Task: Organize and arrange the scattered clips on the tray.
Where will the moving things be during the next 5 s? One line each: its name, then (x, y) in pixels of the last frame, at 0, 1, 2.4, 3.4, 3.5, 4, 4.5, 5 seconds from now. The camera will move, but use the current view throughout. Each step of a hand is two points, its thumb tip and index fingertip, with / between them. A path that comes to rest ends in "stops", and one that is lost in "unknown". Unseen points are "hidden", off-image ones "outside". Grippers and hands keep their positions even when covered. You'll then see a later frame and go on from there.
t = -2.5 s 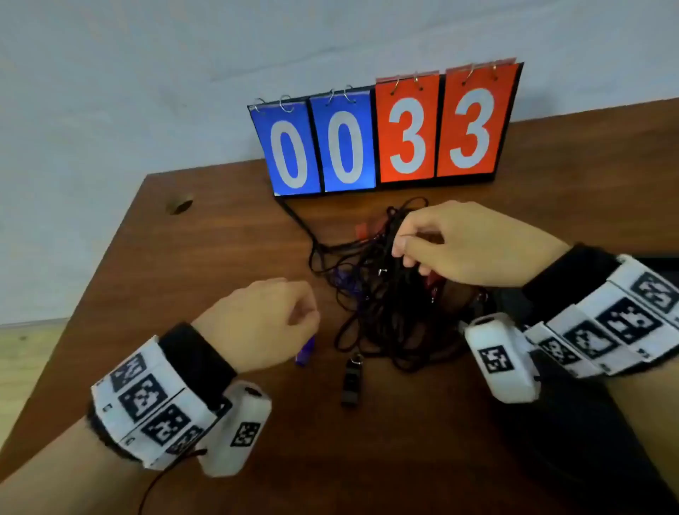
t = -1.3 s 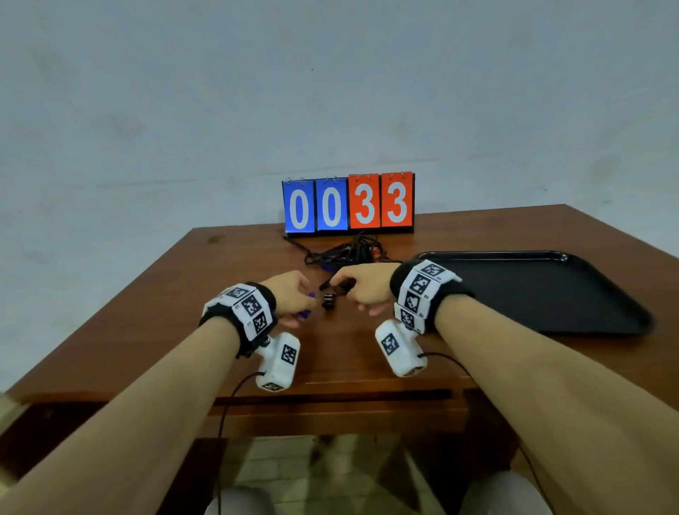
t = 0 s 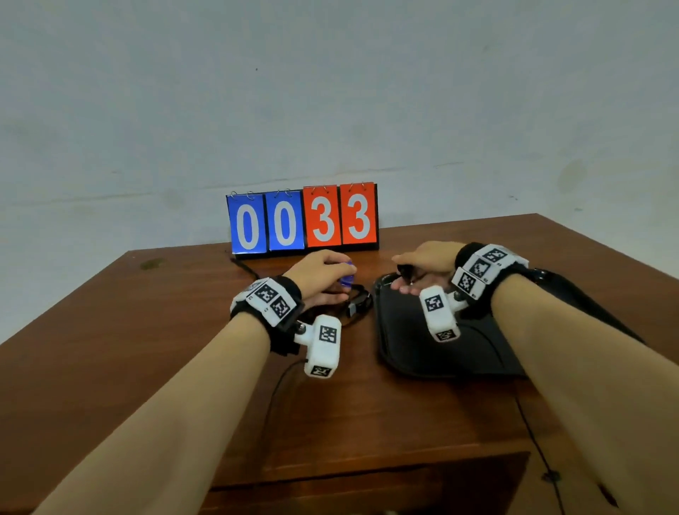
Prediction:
blue whistle: (347, 279) (355, 290) (354, 291) (367, 282) (367, 283) (371, 276) (409, 270) (410, 276)
left hand: (356, 268)/(352, 260) (363, 279)/(362, 271) (364, 275)/(362, 270) (369, 277)/(364, 264) (368, 276)/(362, 263) (357, 264)/(358, 264) (363, 287)/(366, 294) (368, 303)/(365, 288)
right hand: (391, 263)/(400, 279) (400, 275)/(401, 280) (399, 264)/(418, 280) (376, 273)/(372, 273) (377, 275)/(374, 276) (379, 269)/(376, 275) (411, 266)/(415, 268) (415, 271)/(419, 270)

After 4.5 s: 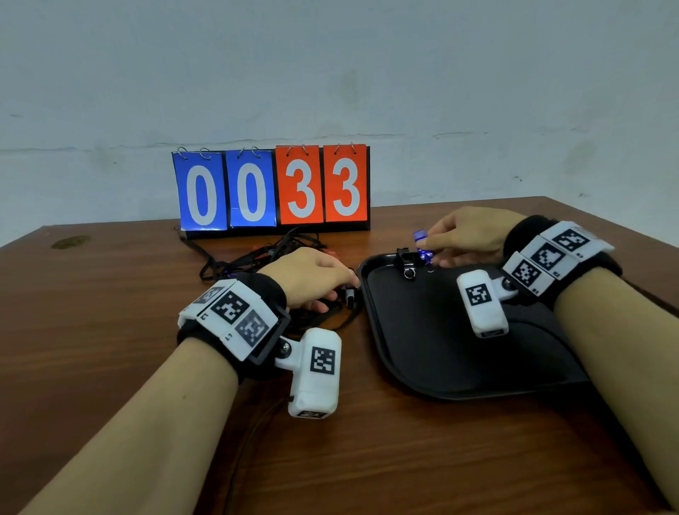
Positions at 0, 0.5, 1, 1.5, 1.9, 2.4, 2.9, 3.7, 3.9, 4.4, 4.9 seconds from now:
blue whistle: (422, 247) (421, 257) (422, 262) stops
black whistle: (348, 294) (351, 284) (351, 282) (353, 261) (368, 251) (383, 237) (429, 229) (434, 255) stops
left hand: (355, 272)/(359, 282) (361, 293)/(357, 273) (357, 290)/(354, 272) (351, 245)/(345, 242) (359, 232)/(362, 238) (345, 233)/(347, 233) (339, 255)/(348, 255) (348, 270)/(345, 262) (350, 271)/(349, 261) (353, 270)/(352, 262) (355, 270)/(340, 260)
right hand: (417, 246)/(421, 250) (420, 253)/(424, 252) (417, 255)/(420, 254) (401, 231)/(411, 243) (381, 241)/(366, 238) (387, 231)/(376, 237) (424, 226)/(425, 232) (429, 250)/(437, 254) (432, 253)/(437, 252) (427, 237)/(450, 247) (416, 226)/(428, 238)

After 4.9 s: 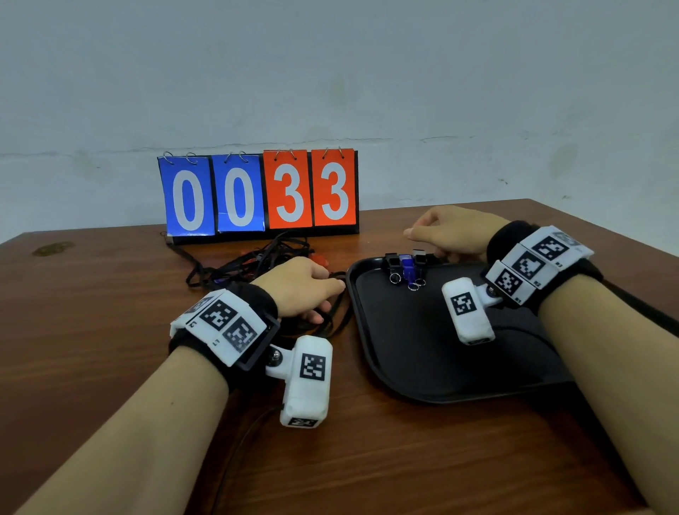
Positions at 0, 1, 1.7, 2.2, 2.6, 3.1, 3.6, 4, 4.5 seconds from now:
red whistle: (319, 262) (372, 232) (379, 217) (427, 220) (443, 245) (435, 262) (432, 264) stops
blue whistle: hidden hidden hidden hidden (305, 259) (310, 263) (313, 267) (320, 245) (367, 244)
bundle of black lanyards: (267, 265) (267, 265) (267, 265) (267, 265) (267, 265) (267, 265) (267, 265) (267, 265) (302, 299)
left hand: (343, 275)/(328, 264) (347, 229)/(361, 219) (368, 246)/(379, 238) (307, 244)/(325, 245) (311, 264)/(312, 267) (318, 270)/(321, 276) (322, 268)/(322, 274) (318, 248)/(330, 247) (353, 254)/(368, 245)
right hand: (403, 230)/(415, 241) (377, 222)/(359, 231) (384, 214)/(372, 213) (416, 204)/(417, 218) (427, 238)/(437, 247) (423, 253)/(437, 265) (422, 254)/(425, 255) (421, 237)/(432, 246) (373, 223)/(369, 252)

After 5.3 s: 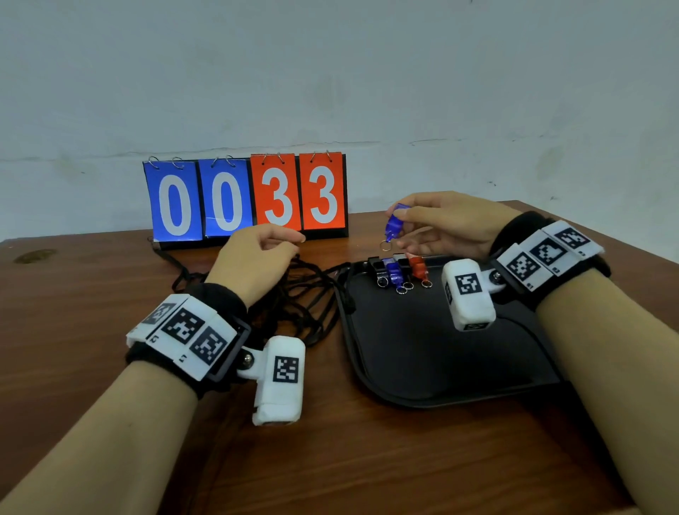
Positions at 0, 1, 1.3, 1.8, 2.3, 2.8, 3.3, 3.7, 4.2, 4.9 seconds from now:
blue whistle: (395, 223) (438, 250) (434, 254) (431, 261) (428, 265) stops
black whistle: hidden hidden hidden hidden hidden hidden hidden (352, 237) (354, 242) (397, 223)
bundle of black lanyards: (295, 295) (295, 295) (295, 295) (295, 295) (295, 295) (299, 297) (303, 295) (315, 289) (316, 290) (303, 297)
left hand: (293, 240)/(306, 232) (296, 266)/(301, 265) (292, 265)/(282, 286) (306, 274)/(297, 290) (305, 282)/(292, 269) (306, 275)/(299, 288) (316, 259)/(322, 259) (331, 248)/(344, 246) (332, 252)/(348, 250) (274, 257)/(292, 250)
right hand: (395, 214)/(387, 217) (436, 241)/(433, 248) (431, 245)/(428, 251) (429, 249)/(426, 257) (427, 253)/(428, 258) (426, 234)/(437, 248) (410, 220)/(410, 224) (374, 231)/(366, 234) (366, 232)/(361, 240) (400, 205)/(395, 212)

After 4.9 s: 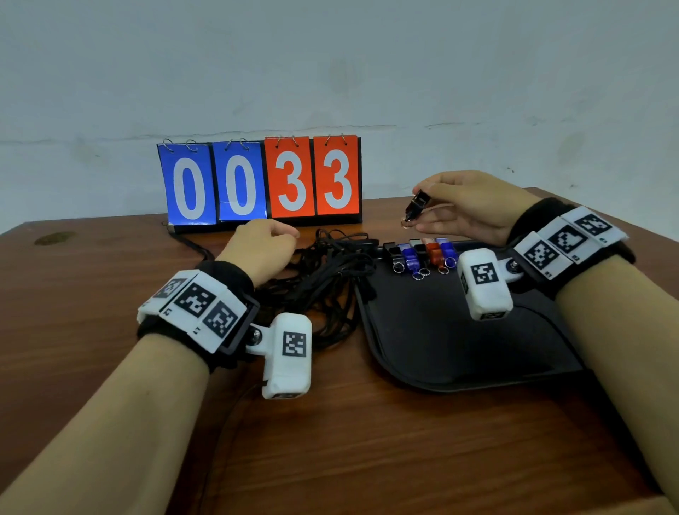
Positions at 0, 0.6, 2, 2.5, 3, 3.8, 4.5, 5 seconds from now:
black whistle: (417, 206) (442, 215) (460, 248) stops
blue whistle: hidden hidden hidden hidden (304, 252) (345, 248) (342, 244) (348, 245)
left hand: (291, 240)/(308, 233) (260, 247)/(277, 234) (282, 274)/(281, 259) (282, 265)/(286, 249) (304, 237)/(312, 227) (337, 238)/(343, 221) (334, 234)/(340, 213) (339, 232)/(342, 215)
right hand: (420, 187)/(415, 195) (435, 197)/(429, 213) (456, 240)/(450, 245) (450, 243)/(449, 244) (444, 207)/(450, 212) (363, 237)/(355, 246) (368, 223)/(365, 228) (365, 229)/(353, 230)

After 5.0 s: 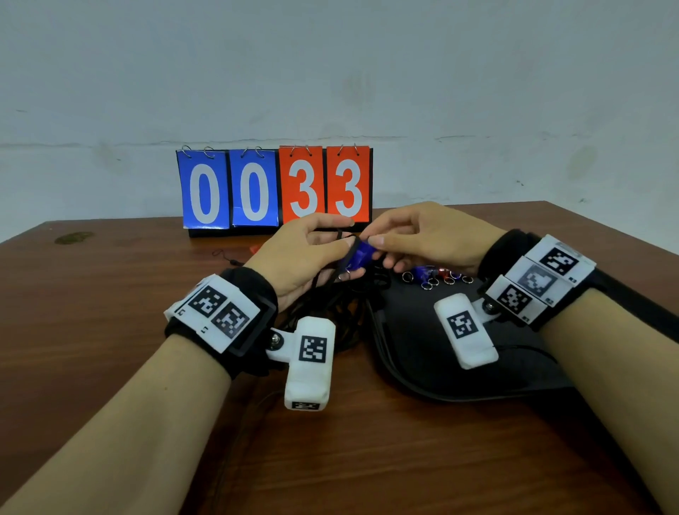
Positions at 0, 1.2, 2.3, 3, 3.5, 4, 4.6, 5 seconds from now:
blue whistle: (360, 254) (451, 219) (477, 248) (483, 260) stops
red whistle: (289, 248) (289, 248) (287, 251) (290, 249) (293, 248) (304, 232) (344, 248) (356, 249)
left hand: (352, 241)/(355, 224) (355, 270)/(360, 283) (283, 229)/(287, 230) (291, 251)/(290, 253) (296, 254)/(295, 270) (309, 239)/(316, 236) (344, 237)/(356, 241) (347, 255)/(363, 244)
right hand: (377, 238)/(365, 239) (444, 202)/(438, 204) (461, 231)/(460, 240) (474, 248)/(470, 253) (467, 243)/(475, 257) (464, 243)/(482, 261) (450, 220)/(460, 232) (424, 212)/(427, 225)

